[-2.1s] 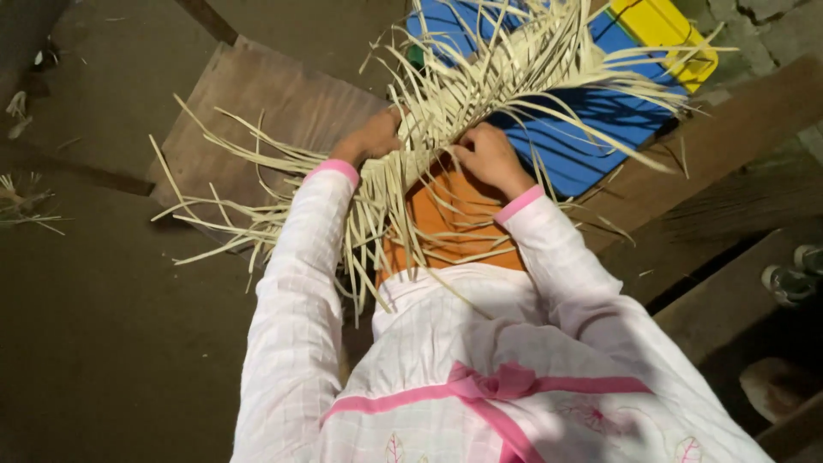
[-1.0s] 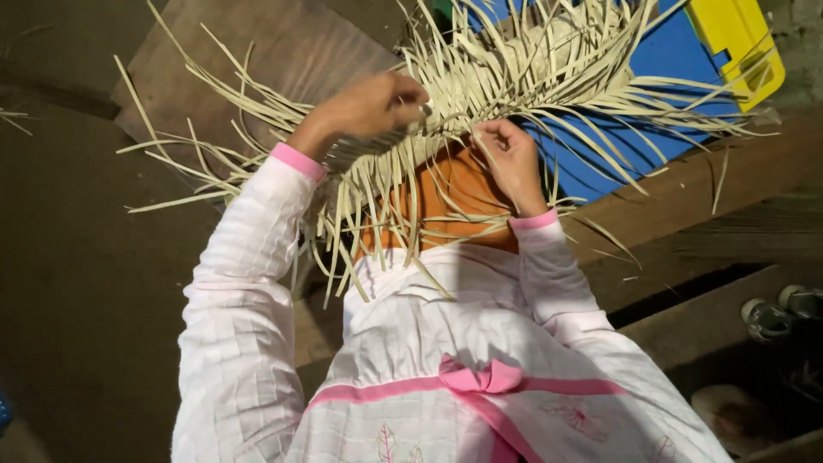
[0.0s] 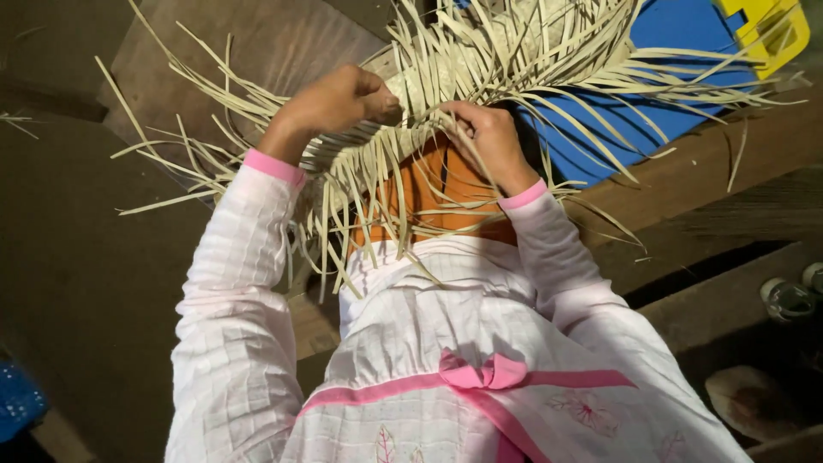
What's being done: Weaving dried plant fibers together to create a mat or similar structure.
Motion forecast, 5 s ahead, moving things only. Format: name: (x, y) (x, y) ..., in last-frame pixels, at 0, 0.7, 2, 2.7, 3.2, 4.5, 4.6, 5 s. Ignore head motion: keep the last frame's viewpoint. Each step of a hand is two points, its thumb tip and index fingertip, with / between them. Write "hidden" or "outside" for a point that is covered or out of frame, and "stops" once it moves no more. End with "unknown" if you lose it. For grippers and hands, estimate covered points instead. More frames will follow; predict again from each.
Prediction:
woven straw piece with loose fiber ends: (428, 95) (433, 94) (441, 89) (445, 87) (442, 87) (440, 112) (437, 109) (438, 102)
left hand: (395, 103)/(392, 112) (437, 128)/(402, 127) (434, 128)/(424, 121) (434, 122)/(430, 118) (427, 120)/(415, 116) (98, 152)/(117, 146) (61, 151)/(73, 140) (414, 136)/(411, 142)
right hand: (451, 130)/(439, 109) (455, 123)/(455, 118) (456, 126)/(453, 121) (454, 121)/(452, 115) (437, 123)/(441, 117) (453, 164)/(446, 144) (444, 167)/(440, 146) (455, 133)/(459, 120)

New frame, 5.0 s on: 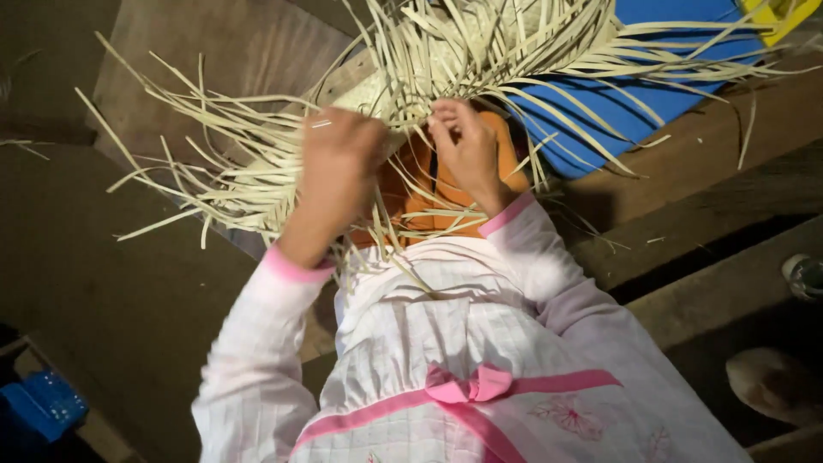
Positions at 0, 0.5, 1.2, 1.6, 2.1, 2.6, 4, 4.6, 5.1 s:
woven straw piece with loose fiber ends: (409, 90) (415, 88) (416, 81) (399, 89) (407, 79) (407, 84) (377, 81) stops
left hand: (386, 130)/(384, 136) (409, 120)/(384, 128) (414, 116)/(399, 115) (401, 3)/(396, 1) (415, 108)/(407, 103) (427, 122)/(409, 116) (372, 113)/(362, 123) (352, 109)/(349, 120) (349, 108)/(349, 120)
right hand: (433, 120)/(435, 106) (432, 120)/(431, 111) (434, 105)/(433, 103) (440, 100)/(434, 64) (439, 113)/(433, 105) (422, 123)/(412, 119) (384, 110)/(378, 104) (373, 106)/(364, 95) (373, 117)/(369, 119)

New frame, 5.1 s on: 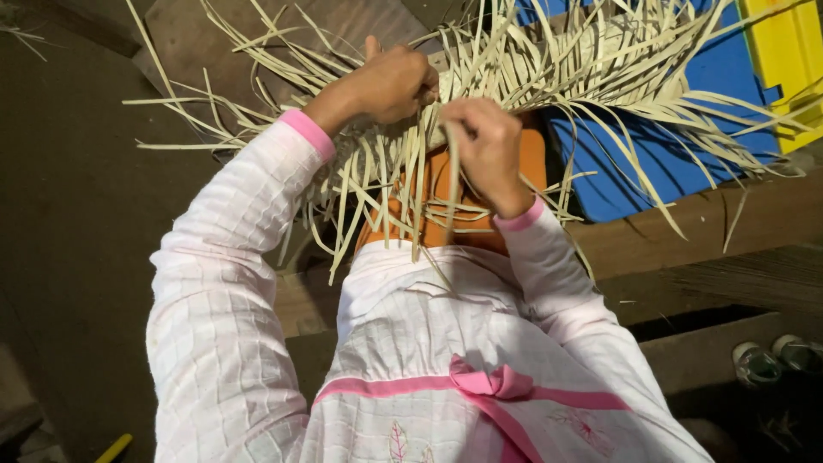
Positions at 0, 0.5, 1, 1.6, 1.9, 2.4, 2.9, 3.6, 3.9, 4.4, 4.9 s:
left hand: (417, 99)/(415, 109) (432, 104)/(420, 114) (437, 109)/(427, 113) (443, 119)/(426, 130) (442, 116)/(419, 132) (444, 110)/(428, 126) (447, 109)/(429, 127) (441, 118)/(434, 131) (432, 119)/(428, 129) (433, 125)/(421, 134) (450, 122)/(436, 122)
right hand: (445, 113)/(442, 114) (441, 131)/(439, 117) (445, 133)/(442, 131) (501, 70)/(496, 65) (468, 107)/(461, 115) (463, 107)/(463, 116) (445, 138)/(444, 136) (449, 135)/(446, 138) (471, 103)/(463, 107) (455, 113)/(462, 122) (446, 143)/(447, 148)

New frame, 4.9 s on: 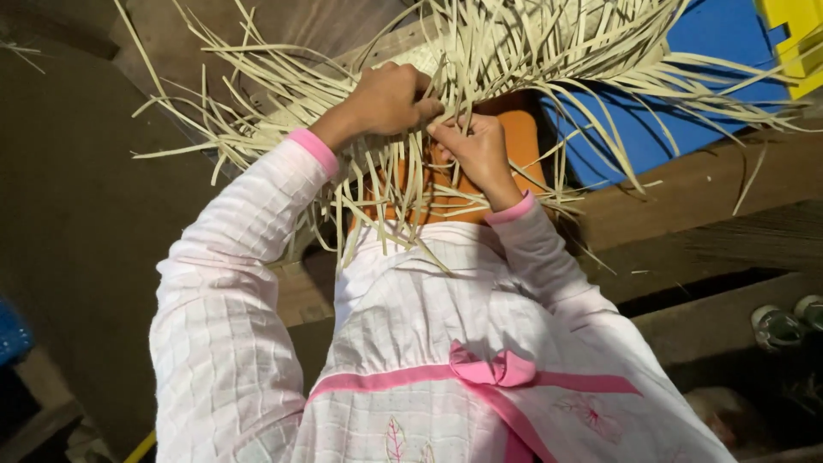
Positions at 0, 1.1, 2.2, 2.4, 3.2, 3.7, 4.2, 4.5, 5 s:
right hand: (434, 130)/(435, 136) (444, 133)/(439, 135) (450, 98)/(456, 101) (459, 106)/(460, 102) (449, 124)/(448, 123) (448, 130)/(445, 132) (464, 88)/(464, 94) (451, 102)/(449, 106) (450, 132)/(451, 126)

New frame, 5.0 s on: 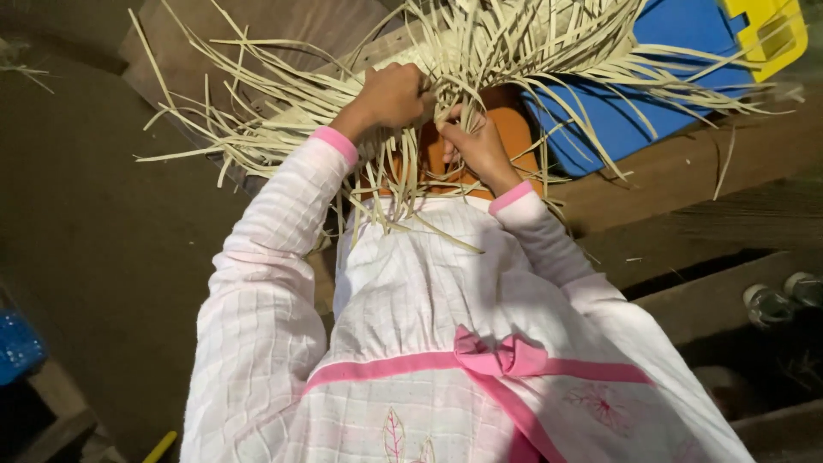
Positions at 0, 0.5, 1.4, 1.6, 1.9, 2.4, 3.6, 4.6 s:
left hand: (431, 98)/(416, 110) (429, 103)/(424, 116) (431, 106)/(427, 105) (431, 103)/(425, 108) (430, 102)/(418, 106) (446, 98)/(428, 103) (431, 105)/(425, 106) (433, 100)/(427, 95)
right hand: (444, 128)/(445, 121) (449, 118)/(444, 132) (456, 98)/(452, 96) (452, 96)/(447, 100) (457, 87)/(455, 69) (447, 125)/(447, 119) (454, 98)/(451, 96) (455, 118)/(457, 108)

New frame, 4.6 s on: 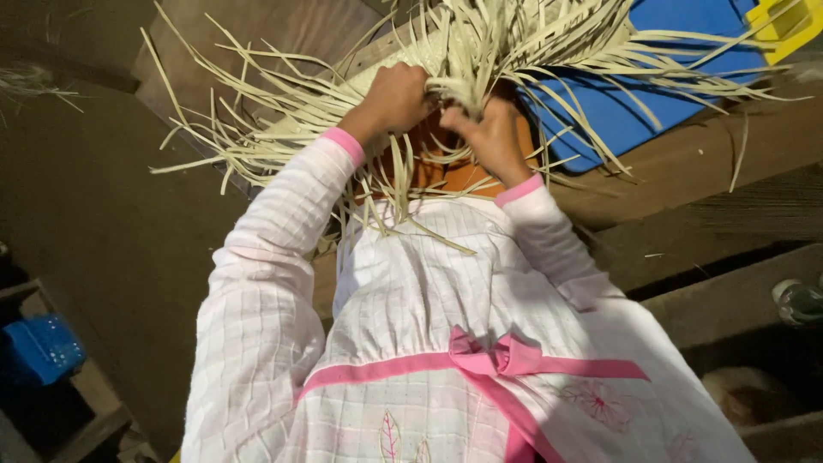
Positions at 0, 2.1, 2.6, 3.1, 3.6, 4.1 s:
woven straw piece with loose fiber ends: (440, 62) (449, 79) (457, 77) (455, 72) (461, 65) (462, 66)
left hand: (427, 104)/(421, 98) (470, 28)/(479, 26) (456, 68)/(437, 74) (452, 76)/(459, 76) (438, 67)/(432, 75) (443, 79)/(444, 70)

